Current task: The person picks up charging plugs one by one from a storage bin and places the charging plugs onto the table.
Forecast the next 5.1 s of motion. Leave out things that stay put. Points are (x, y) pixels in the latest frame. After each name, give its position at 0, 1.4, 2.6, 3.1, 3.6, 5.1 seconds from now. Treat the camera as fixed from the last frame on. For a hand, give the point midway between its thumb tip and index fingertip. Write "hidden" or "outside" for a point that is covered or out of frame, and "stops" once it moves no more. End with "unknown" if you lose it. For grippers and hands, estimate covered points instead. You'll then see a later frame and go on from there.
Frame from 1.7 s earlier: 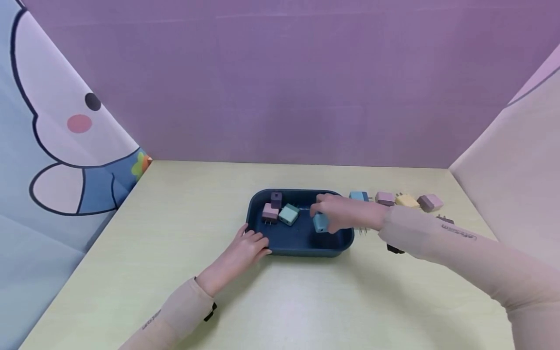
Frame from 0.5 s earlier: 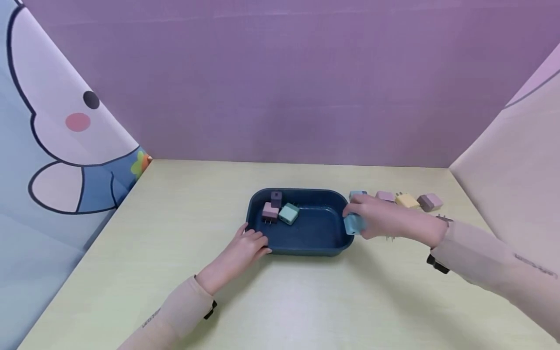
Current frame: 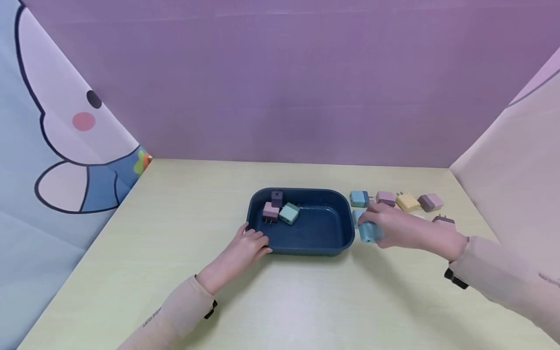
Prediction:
teal two-tone charging plug: (368, 232) (369, 253) stops
right hand: (367, 234) (367, 255) (365, 259) (366, 258) (365, 257) (351, 219)

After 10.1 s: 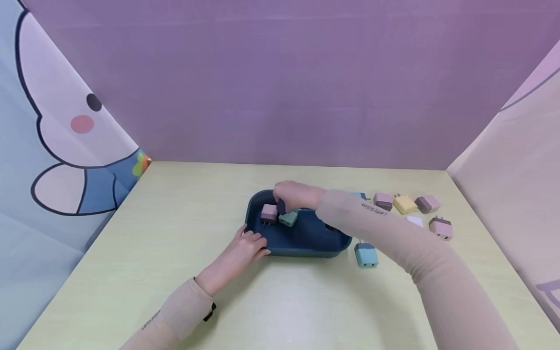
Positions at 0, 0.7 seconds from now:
dark purple charging plug: (281, 207) (297, 205)
right hand: (283, 207) (297, 208)

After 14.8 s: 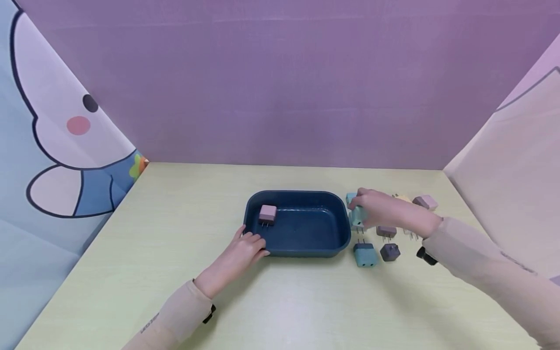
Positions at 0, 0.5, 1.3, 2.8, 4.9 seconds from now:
mint green charging plug: (358, 216) (374, 217) (396, 223) (419, 244) (417, 254)
right hand: (357, 218) (372, 219) (393, 226) (419, 247) (416, 257)

